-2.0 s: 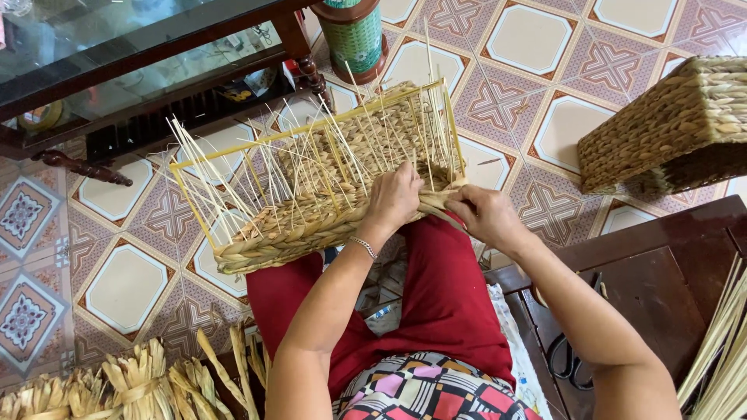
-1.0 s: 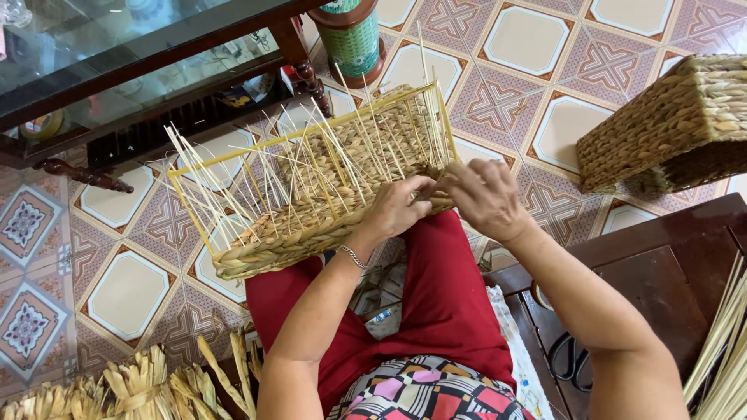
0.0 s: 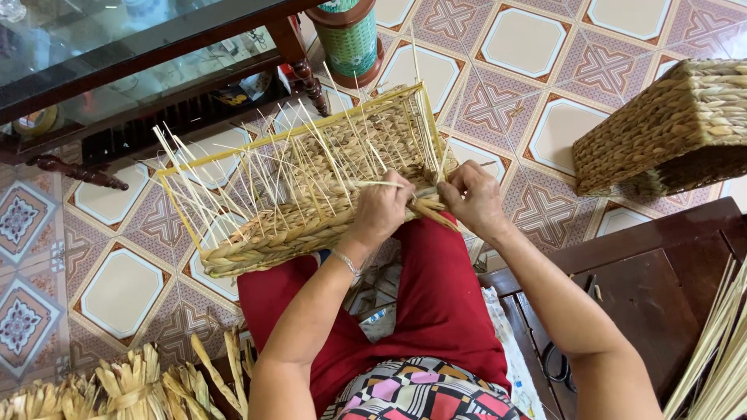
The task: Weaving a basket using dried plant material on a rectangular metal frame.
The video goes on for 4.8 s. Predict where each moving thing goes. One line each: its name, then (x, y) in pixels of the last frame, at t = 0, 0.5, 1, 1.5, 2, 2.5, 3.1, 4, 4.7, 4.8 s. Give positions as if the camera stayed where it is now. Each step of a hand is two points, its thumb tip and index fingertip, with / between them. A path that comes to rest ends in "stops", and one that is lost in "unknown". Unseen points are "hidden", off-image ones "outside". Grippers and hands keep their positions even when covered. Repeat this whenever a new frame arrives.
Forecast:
partly woven basket on yellow metal frame: (306, 183) (316, 181) (319, 188) (297, 192) (301, 186) (289, 193) stops
dried water hyacinth strand: hidden hidden hidden (237, 404) (234, 388) (315, 327) (538, 222) (444, 204) (449, 196) (451, 199)
dried water hyacinth strand: hidden hidden hidden (211, 398) (221, 387) (302, 332) (311, 348) (333, 347) stops
left hand: (413, 185)/(406, 190) (318, 201)/(318, 197) (203, 250)/(215, 245) (186, 284)/(204, 286) (243, 374)/(240, 376) (332, 314)/(335, 306) (345, 313)/(334, 304) (392, 219)/(391, 220) (399, 195)/(398, 193) (401, 193)/(411, 186)
right hand: (441, 185)/(457, 188) (445, 185)/(457, 192) (446, 189)/(454, 195) (428, 185)/(436, 190) (430, 180)/(438, 184) (411, 229)/(411, 222) (672, 126)/(657, 118) (404, 206)/(421, 199) (430, 232)/(432, 214) (434, 222)/(435, 210)

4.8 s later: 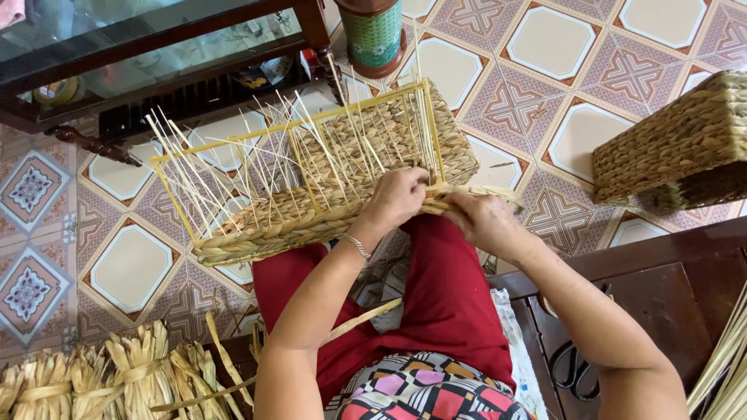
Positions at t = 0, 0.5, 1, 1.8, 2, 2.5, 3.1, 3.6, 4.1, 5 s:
dried water hyacinth strand: (467, 192) (476, 210) (462, 208) (463, 209) (460, 211) (459, 215) hidden hidden hidden hidden
dried water hyacinth strand: (341, 328) (341, 328) (341, 328) (341, 328) (341, 328) (301, 347) (359, 266) (610, 204) (435, 201) (467, 189)
left hand: (415, 184)/(425, 177) (446, 207)/(431, 199) (431, 196)/(425, 194) (425, 178)/(405, 147) (399, 228)/(388, 231) (360, 327)/(347, 321) (382, 254)/(381, 252) (423, 198)/(421, 177) (415, 203)/(417, 199) (426, 179)/(436, 170)
right hand: (447, 215)/(449, 203) (453, 182)/(455, 178) (442, 190)/(455, 185) (434, 185)/(451, 187) (436, 182)/(450, 185) (437, 184)/(446, 182) (450, 204)/(445, 197) (674, 98)/(664, 91) (437, 188)/(449, 184) (466, 215)/(476, 208)

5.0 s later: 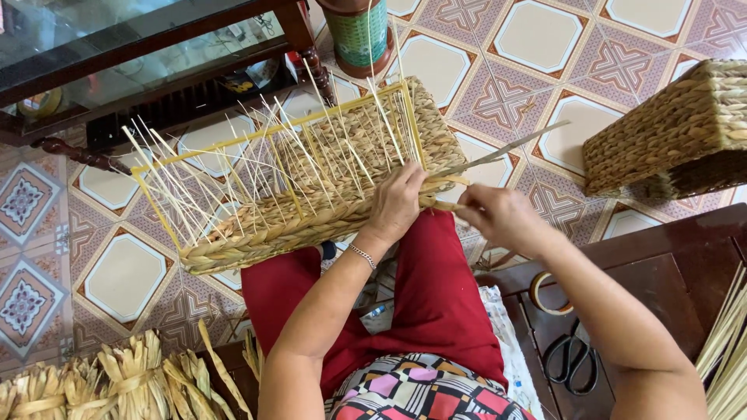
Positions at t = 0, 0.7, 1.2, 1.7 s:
dried water hyacinth strand: (449, 192) (430, 164) (433, 148) (447, 123)
left hand: (417, 181)/(425, 171) (417, 174)/(410, 166) (427, 175)/(421, 180) (434, 171)/(418, 188)
right hand: (458, 215)/(467, 208) (436, 172)/(434, 167) (434, 151)/(430, 153) (486, 154)/(479, 157)

